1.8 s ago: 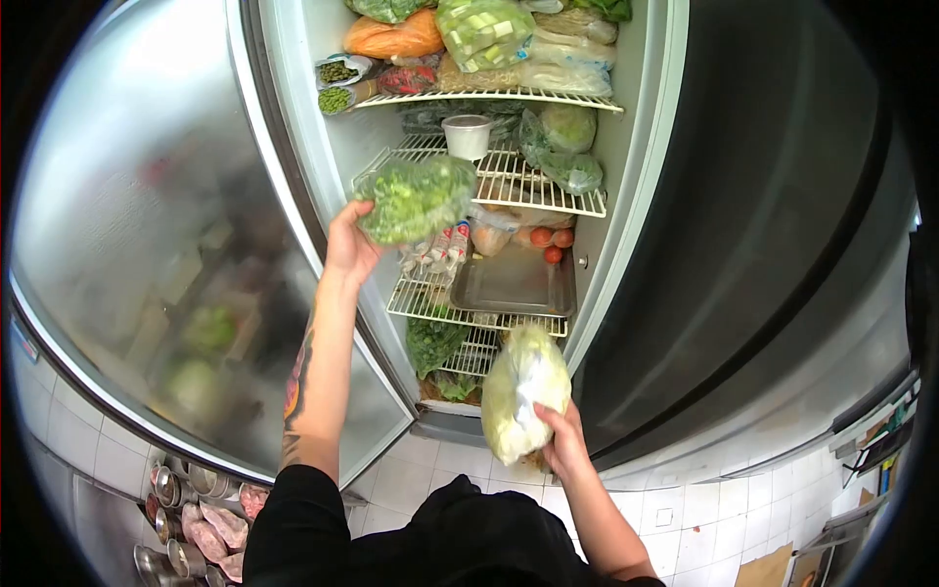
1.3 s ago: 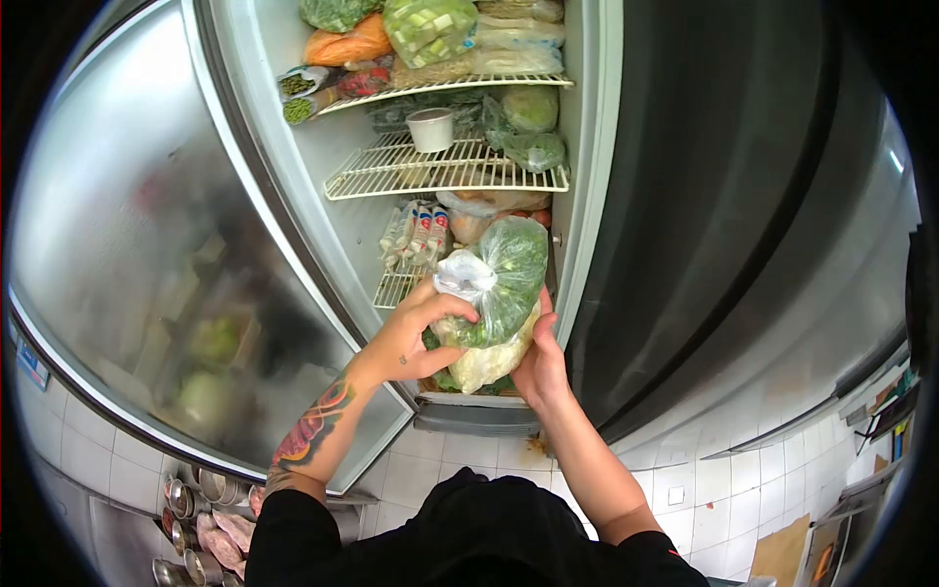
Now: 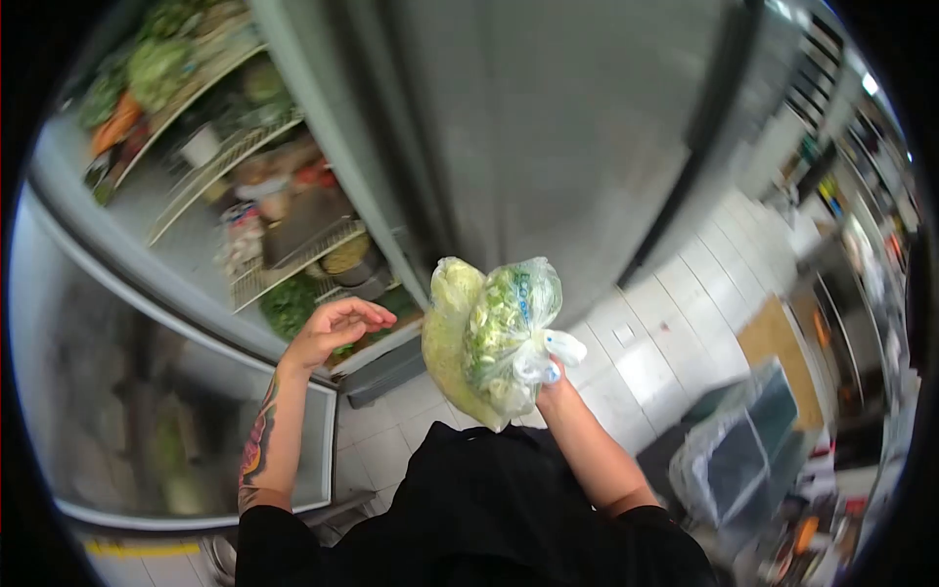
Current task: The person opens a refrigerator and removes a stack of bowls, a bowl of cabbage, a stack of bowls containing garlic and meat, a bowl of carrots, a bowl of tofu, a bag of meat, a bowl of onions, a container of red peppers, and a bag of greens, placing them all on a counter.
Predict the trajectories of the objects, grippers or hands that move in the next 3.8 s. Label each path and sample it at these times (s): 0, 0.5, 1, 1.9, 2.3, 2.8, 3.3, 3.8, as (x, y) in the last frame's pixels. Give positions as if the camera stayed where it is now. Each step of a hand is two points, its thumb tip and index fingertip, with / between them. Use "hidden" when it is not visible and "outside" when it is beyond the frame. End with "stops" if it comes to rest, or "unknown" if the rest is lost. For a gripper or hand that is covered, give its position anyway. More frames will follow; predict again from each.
clear bag of chopped green vegetables: (514, 330) (651, 448) (780, 583) hidden hidden hidden hidden hidden
bagged pale napa cabbage: (450, 340) (607, 418) (768, 553) hidden hidden hidden hidden hidden
left hand: (366, 325)/(378, 320) (416, 424)/(419, 416) (493, 504)/(489, 500) (615, 510)/(609, 500) (653, 496)/(649, 486) (629, 490)/(625, 481) (452, 547)/(455, 541) (389, 572)/(388, 563)
right hand: (528, 331)/(496, 321) (686, 482)/(679, 455) outside/(774, 584) unknown

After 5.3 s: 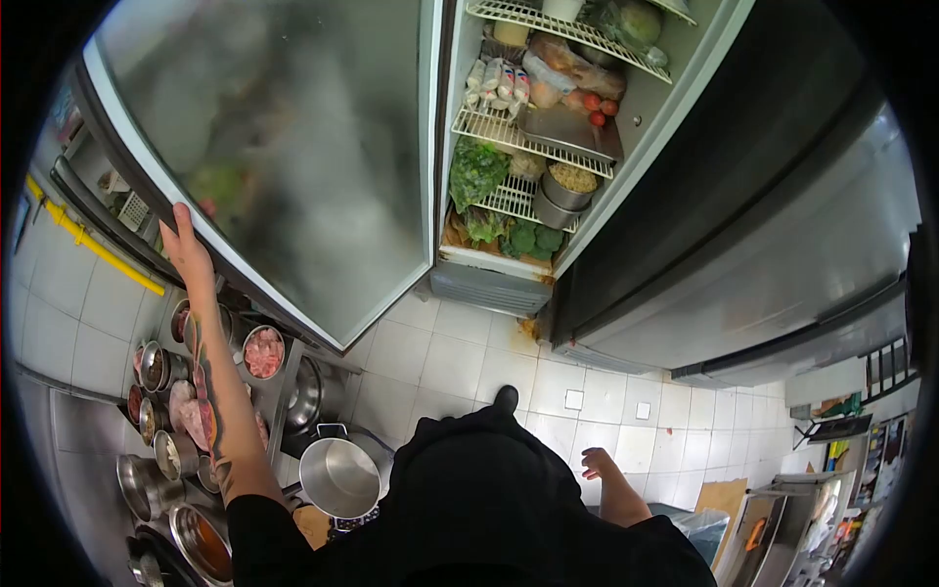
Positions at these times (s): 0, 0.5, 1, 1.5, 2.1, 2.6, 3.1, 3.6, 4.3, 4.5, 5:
glass refrigerator door: (286, 139) (294, 129) (289, 125) (287, 119) (262, 128) (235, 152) (208, 155) (192, 158) (246, 102) (276, 94) (367, 77)
round container with yellow lid: (511, 31) (511, 31) (511, 31) (511, 31) (511, 31) (511, 31) hidden hidden (579, 171) (618, 272) (695, 476)
left hand: (176, 201)/(183, 192) (187, 211)/(188, 199) (215, 236)/(203, 222) (267, 257)/(243, 247) (299, 282)/(252, 266) (219, 290)/(195, 283) (189, 328)/(187, 307) (188, 328)/(187, 311) (226, 289)/(215, 265) (271, 321)/(210, 279) (533, 338)/(524, 332)
right hand: (581, 460)/(579, 449) (569, 471)/(566, 459) (572, 495)/(570, 485) (574, 532)/(573, 522) (529, 418)/(530, 403) (487, 148)/(493, 123) (519, 38)/(526, 37) (523, 42)/(513, 42) (541, 194)/(604, 171) (573, 296)/(640, 262) (642, 475)/(702, 446)

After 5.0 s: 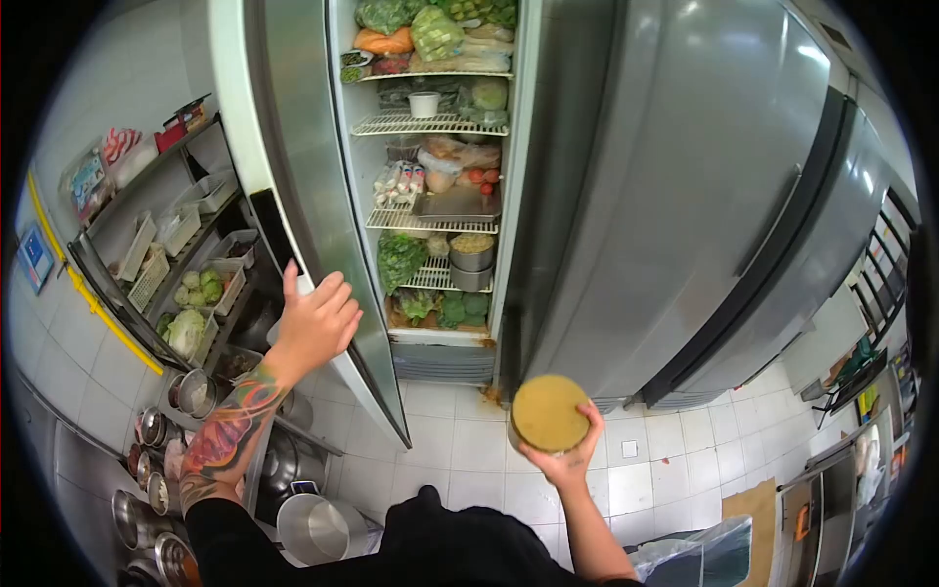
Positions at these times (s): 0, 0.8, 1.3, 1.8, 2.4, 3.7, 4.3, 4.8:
glass refrigerator door: (301, 191) (405, 352) (398, 385) (348, 306) (292, 198) (202, 223) (203, 222) (220, 200)
round container with yellow lid: (550, 417) outside outside outside stops
large green bag of leafy greens: (484, 10) (484, 10) (484, 10) (484, 10) (484, 10) (468, 2) (462, 13) (472, 129)
left hand: (356, 308)/(348, 304) (458, 260)/(453, 248) (414, 305)/(399, 284) unknown
right hand: (522, 443)/(582, 404) outside outside unknown

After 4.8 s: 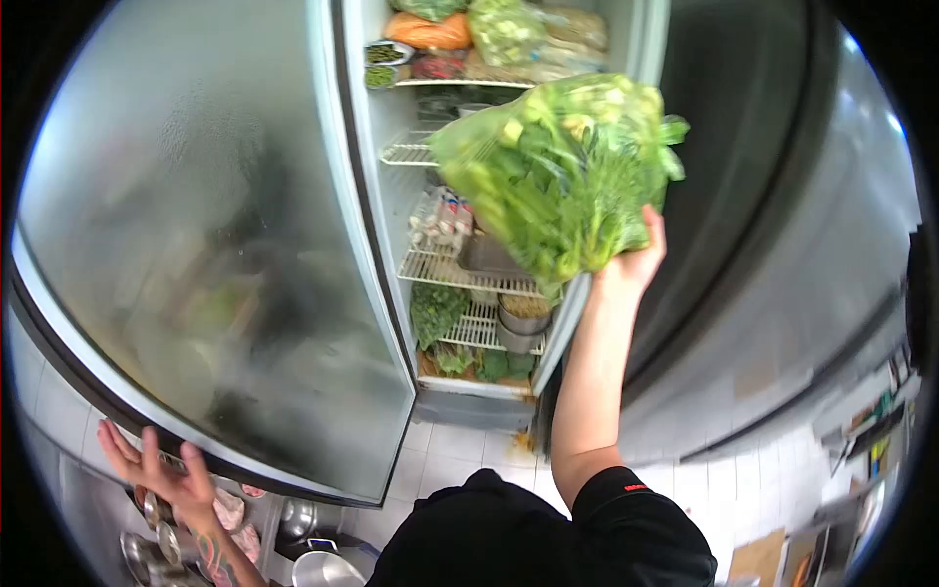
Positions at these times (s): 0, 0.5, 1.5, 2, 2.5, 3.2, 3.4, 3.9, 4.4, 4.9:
glass refrigerator door: (198, 257) (278, 241) (467, 324) stops
large green bag of leafy greens: (565, 176) (636, 543) outside outside (790, 571) (839, 524) (847, 522) hidden hidden hidden
left hand: (176, 440)/(146, 421) (361, 517)/(367, 512) (686, 505)/(685, 489) outside (792, 552)/(784, 556) (832, 507)/(825, 515) (842, 507)/(835, 515) unknown
right hand: (650, 204)/(635, 178) (672, 518)/(665, 489) unknown

